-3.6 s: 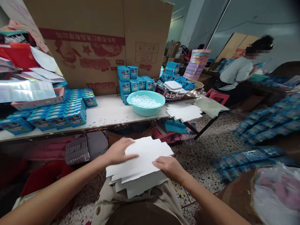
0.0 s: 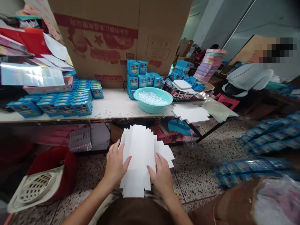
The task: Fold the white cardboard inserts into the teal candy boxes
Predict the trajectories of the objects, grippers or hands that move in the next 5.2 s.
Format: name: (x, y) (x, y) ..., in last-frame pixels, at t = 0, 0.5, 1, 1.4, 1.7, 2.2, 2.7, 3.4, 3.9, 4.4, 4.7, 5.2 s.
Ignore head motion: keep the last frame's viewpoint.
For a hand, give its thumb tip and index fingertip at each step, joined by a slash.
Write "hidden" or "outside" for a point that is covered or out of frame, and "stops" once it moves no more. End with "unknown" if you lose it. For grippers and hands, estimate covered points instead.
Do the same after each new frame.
white and teal cardboard box blank: (138, 159) (145, 147) (141, 146) (140, 145) (140, 146) (141, 146) (142, 142) (142, 138) (142, 139) (142, 138) (141, 139) (142, 154)
left hand: (129, 155)/(125, 144) (122, 155)/(132, 152) (123, 159)/(128, 158) (125, 154)/(126, 155) (132, 156)/(135, 154) (137, 185)/(140, 158) (137, 161)/(140, 160) (140, 158)/(142, 155) (137, 158)/(138, 161) (144, 161)/(141, 160) (143, 162)/(140, 161) (120, 153)/(119, 156)
right hand: (151, 165)/(154, 153) (160, 145)/(161, 139) (159, 164)/(152, 157) (154, 158)/(151, 158) (149, 157)/(145, 154) (147, 153)/(145, 154) (151, 168)/(143, 163) (146, 155)/(144, 151) (144, 158)/(144, 155) (147, 157)/(147, 159) (146, 157)/(146, 159) (156, 145)/(160, 128)

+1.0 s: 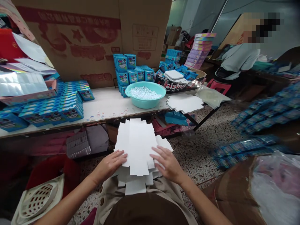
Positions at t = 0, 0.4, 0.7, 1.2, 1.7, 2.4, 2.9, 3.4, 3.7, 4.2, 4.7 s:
white and teal cardboard box blank: (138, 146) (137, 145) (137, 146) (139, 146) (139, 142) (139, 137) (139, 138) (138, 137) (138, 139) (140, 154) (140, 144)
left hand: (121, 162)/(127, 160) (123, 156)/(124, 157) (130, 158)/(132, 155) (138, 185)/(139, 158) (135, 162)/(139, 160) (139, 158)/(141, 155) (135, 159)/(137, 161) (143, 160)/(140, 159) (142, 162)/(139, 161) (117, 156)/(116, 160) (112, 147)/(126, 138)
right hand: (158, 161)/(150, 155) (153, 156)/(149, 156) (147, 155)/(143, 153) (145, 152)/(143, 153) (151, 166)/(142, 162) (144, 154)/(141, 151) (142, 157)/(142, 155) (146, 155)/(146, 157) (145, 156)/(145, 157) (153, 143)/(155, 125) (152, 143)/(153, 150)

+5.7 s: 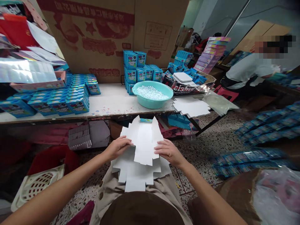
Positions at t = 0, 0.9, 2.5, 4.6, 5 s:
left hand: (129, 145)/(132, 146) (135, 154)/(142, 149) (146, 155)/(148, 151) unknown
right hand: (158, 153)/(154, 153) (154, 150)/(152, 152) (151, 153)/(150, 152) (150, 158)/(147, 152) (155, 144)/(150, 142)

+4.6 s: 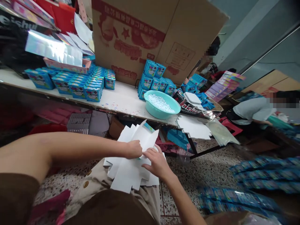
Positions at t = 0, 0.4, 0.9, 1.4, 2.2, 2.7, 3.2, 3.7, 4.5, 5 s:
white and teal cardboard box blank: (144, 140) (145, 139) (146, 142) (149, 134) (147, 133) (148, 132) (147, 133) (152, 130) (144, 141) (146, 142)
right hand: (144, 161)/(143, 154) (152, 150)/(148, 146) (147, 157)/(146, 153) (153, 142)/(151, 142) (148, 144)/(148, 144) (145, 142)/(148, 144) (144, 141)/(149, 145) (145, 141)/(143, 142) (151, 154)/(146, 149) (152, 156)/(149, 156)

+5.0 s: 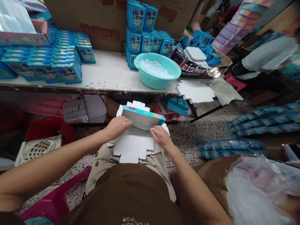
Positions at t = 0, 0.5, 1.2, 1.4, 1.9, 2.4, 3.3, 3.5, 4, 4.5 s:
white and teal cardboard box blank: (142, 119) (138, 113) (137, 114) (137, 114) (137, 115) (136, 109) (107, 70) stops
white and teal cardboard box blank: hidden hidden hidden hidden hidden hidden (133, 125) (134, 132) (140, 144) (143, 140)
stack of white cardboard blanks: (134, 139) (134, 139) (134, 139) (134, 139) (134, 139) (134, 139) (134, 139) (134, 139) (146, 154) (146, 152)
left hand: (129, 125)/(129, 127) (131, 120)/(131, 119) (131, 119)/(127, 120) (132, 118)/(128, 119) (134, 120)/(127, 120) (128, 114)/(127, 116) (151, 139)/(145, 129) (153, 139)/(146, 129) (152, 166)/(153, 148) (161, 157)/(155, 141)
right hand: (151, 131)/(149, 131) (149, 118)/(147, 118) (142, 124)/(145, 124) (142, 123)/(145, 124) (142, 123)/(148, 125) (149, 115)/(150, 114) (153, 131)/(149, 129) (158, 136)/(152, 131) (160, 150)/(152, 151) (170, 141)/(158, 139)

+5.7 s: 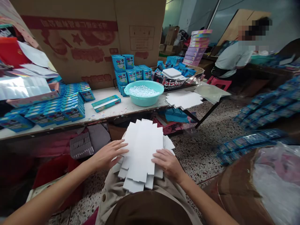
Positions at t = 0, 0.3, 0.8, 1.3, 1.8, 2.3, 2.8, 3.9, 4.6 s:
white and teal cardboard box blank: (142, 150) (145, 145) (143, 142) (144, 140) (145, 139) (147, 135) (146, 130) (145, 131) (137, 125)
left hand: (120, 157)/(129, 152) (128, 153)/(133, 152) (128, 152)/(132, 154) (139, 152)/(142, 153) (141, 171)/(144, 150) (140, 153)/(143, 149) (143, 147)/(145, 145) (149, 152)/(145, 151) (149, 144)/(147, 138)
right hand: (157, 161)/(151, 160) (163, 153)/(158, 151) (158, 151)/(156, 151) (152, 151)/(147, 151) (149, 148)/(145, 150) (151, 162)/(147, 151) (149, 147)/(148, 145) (151, 149)/(149, 152) (153, 144)/(153, 148)

